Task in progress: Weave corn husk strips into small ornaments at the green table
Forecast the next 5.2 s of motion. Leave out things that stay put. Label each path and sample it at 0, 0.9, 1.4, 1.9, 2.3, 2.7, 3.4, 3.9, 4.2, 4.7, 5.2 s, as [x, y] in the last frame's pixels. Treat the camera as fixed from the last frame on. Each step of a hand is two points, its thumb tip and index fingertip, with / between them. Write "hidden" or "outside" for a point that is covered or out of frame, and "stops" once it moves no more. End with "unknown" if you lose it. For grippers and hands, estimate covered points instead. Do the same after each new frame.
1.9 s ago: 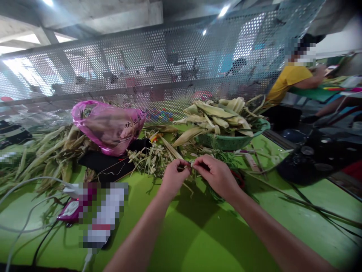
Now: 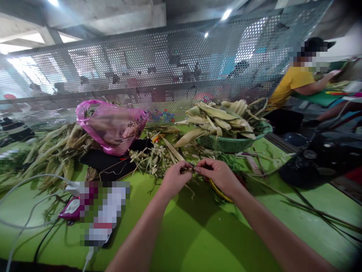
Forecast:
scissors with yellow and red handles: [216, 187] [216, 187] [218, 175] [222, 183] [212, 189] [210, 188] [212, 174] [200, 158] [206, 160] [207, 163] [206, 163]
small woven corn husk ornament: [191, 169] [188, 170] [184, 167] [181, 164] [183, 165] [182, 166] [181, 162] [188, 165] [195, 169] [192, 166] [193, 166]
left hand: [190, 174]/[193, 171] [193, 173]/[192, 174] [189, 171]/[188, 171] [185, 167]/[184, 167] [187, 169]/[187, 169] [187, 169]/[187, 169] [182, 160]/[183, 162] [189, 167]/[190, 164] [196, 174]/[197, 171] [195, 166]/[192, 167] [195, 167]/[192, 169]
right hand: [195, 168]/[197, 170] [211, 168]/[210, 165] [220, 173]/[213, 161] [227, 192]/[215, 172] [215, 201]/[205, 179] [209, 195]/[204, 180] [208, 177]/[208, 167] [193, 161]/[197, 151] [199, 164]/[200, 154] [197, 168]/[200, 157] [196, 169]/[200, 156]

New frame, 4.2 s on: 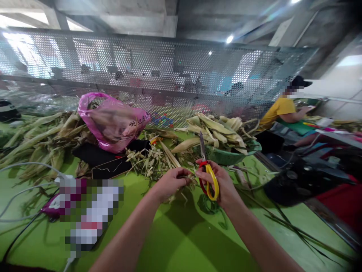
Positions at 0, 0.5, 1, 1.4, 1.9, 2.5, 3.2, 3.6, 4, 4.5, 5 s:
scissors with yellow and red handles: [207, 168] [206, 171] [204, 172] [207, 171] [204, 172] [195, 183] [196, 183] [202, 181] [205, 172] [209, 172] [209, 171]
small woven corn husk ornament: [192, 176] [190, 172] [191, 172] [192, 174] [183, 170] [177, 164] [178, 164] [178, 165] [188, 169] [192, 174] [192, 175]
left hand: [193, 181]/[194, 178] [193, 173]/[189, 173] [192, 174]/[189, 175] [193, 179]/[192, 176] [185, 166]/[182, 168] [179, 163]/[177, 165] [179, 164]/[177, 164] [180, 162]/[177, 164] [186, 171]/[187, 166] [190, 171]/[190, 173] [188, 175]/[187, 176]
right hand: [197, 171]/[198, 162] [195, 175]/[198, 165] [194, 175]/[198, 163] [197, 174]/[200, 163] [194, 177]/[197, 166] [188, 188]/[188, 175] [190, 189]/[189, 179] [191, 182]/[191, 176] [194, 174]/[196, 165] [198, 174]/[200, 164] [199, 173]/[201, 163]

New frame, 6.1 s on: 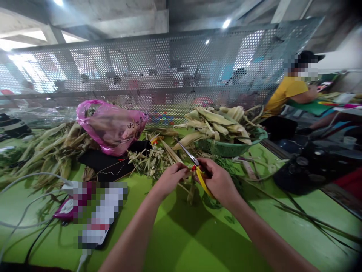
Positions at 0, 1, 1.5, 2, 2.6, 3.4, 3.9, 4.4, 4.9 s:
scissors with yellow and red handles: [198, 171] [201, 168] [204, 166] [198, 177] [198, 176] [193, 179] [190, 180] stops
small woven corn husk ornament: [190, 174] [190, 172] [177, 162] [174, 157] [177, 160] [173, 158] [161, 151] stops
left hand: [188, 170]/[190, 172] [193, 174]/[190, 173] [176, 159]/[171, 161] [174, 156]/[167, 159] [178, 158]/[171, 161] [173, 157]/[171, 155] [158, 152]/[152, 156] [161, 153]/[156, 157] [161, 153]/[155, 157]
right hand: [196, 175]/[195, 161] [194, 172]/[197, 159] [198, 169]/[198, 159] [193, 178]/[187, 169] [192, 175]/[185, 169] unknown

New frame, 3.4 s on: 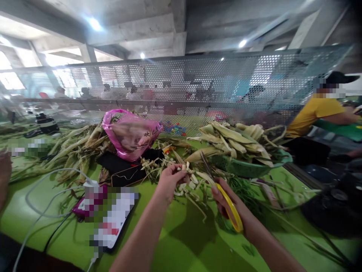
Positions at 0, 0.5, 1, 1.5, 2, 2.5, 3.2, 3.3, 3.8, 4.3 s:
small woven corn husk ornament: [188, 172] [176, 162] [177, 164] [178, 164] [178, 163] [176, 163] [205, 185] [205, 185] [206, 184] [202, 185]
left hand: [189, 171]/[186, 168] [172, 163]/[166, 167] [175, 164]/[170, 168] [176, 164]/[169, 168] [176, 164]/[169, 168] [177, 163]/[171, 165] [206, 185]/[203, 180] [207, 185]/[202, 181] [208, 183]/[205, 183] [207, 183]/[205, 183]

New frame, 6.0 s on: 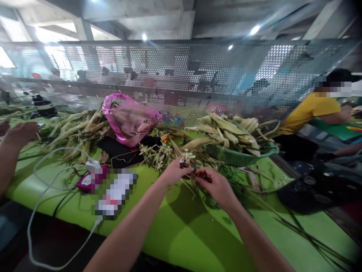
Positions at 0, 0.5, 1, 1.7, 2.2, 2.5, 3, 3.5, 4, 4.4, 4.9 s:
left hand: [198, 169]/[193, 163] [198, 174]/[197, 166] [195, 165]/[192, 169] [193, 163]/[189, 168] [194, 163]/[189, 166] [194, 164]/[189, 167] [198, 168]/[192, 173] [194, 163]/[191, 169] [192, 163]/[189, 167] [194, 163]/[192, 168] [196, 166]/[195, 171]
right hand: [196, 178]/[196, 176] [200, 174]/[201, 176] [201, 174]/[201, 175] [199, 177]/[198, 174] [200, 177]/[197, 172] [199, 176]/[196, 171] [200, 174]/[199, 174] [200, 176]/[199, 171] [201, 172]/[200, 174] [201, 175]/[199, 173] [198, 175]/[198, 174]

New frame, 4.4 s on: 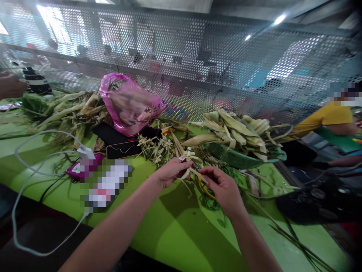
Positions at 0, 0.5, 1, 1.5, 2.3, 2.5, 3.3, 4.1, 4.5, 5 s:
small woven corn husk ornament: [188, 161] [191, 162] [195, 165] [192, 162] [196, 169] [198, 169] [202, 169] [201, 169] [201, 169] [198, 164]
left hand: [196, 163]/[193, 167] [199, 166]/[195, 170] [203, 171]/[201, 173] [201, 174]/[199, 168] [198, 186]/[206, 169] [199, 183]/[202, 168] [198, 181]/[196, 180] [193, 183]/[195, 182] [194, 182]/[196, 184] [194, 177]/[196, 178]

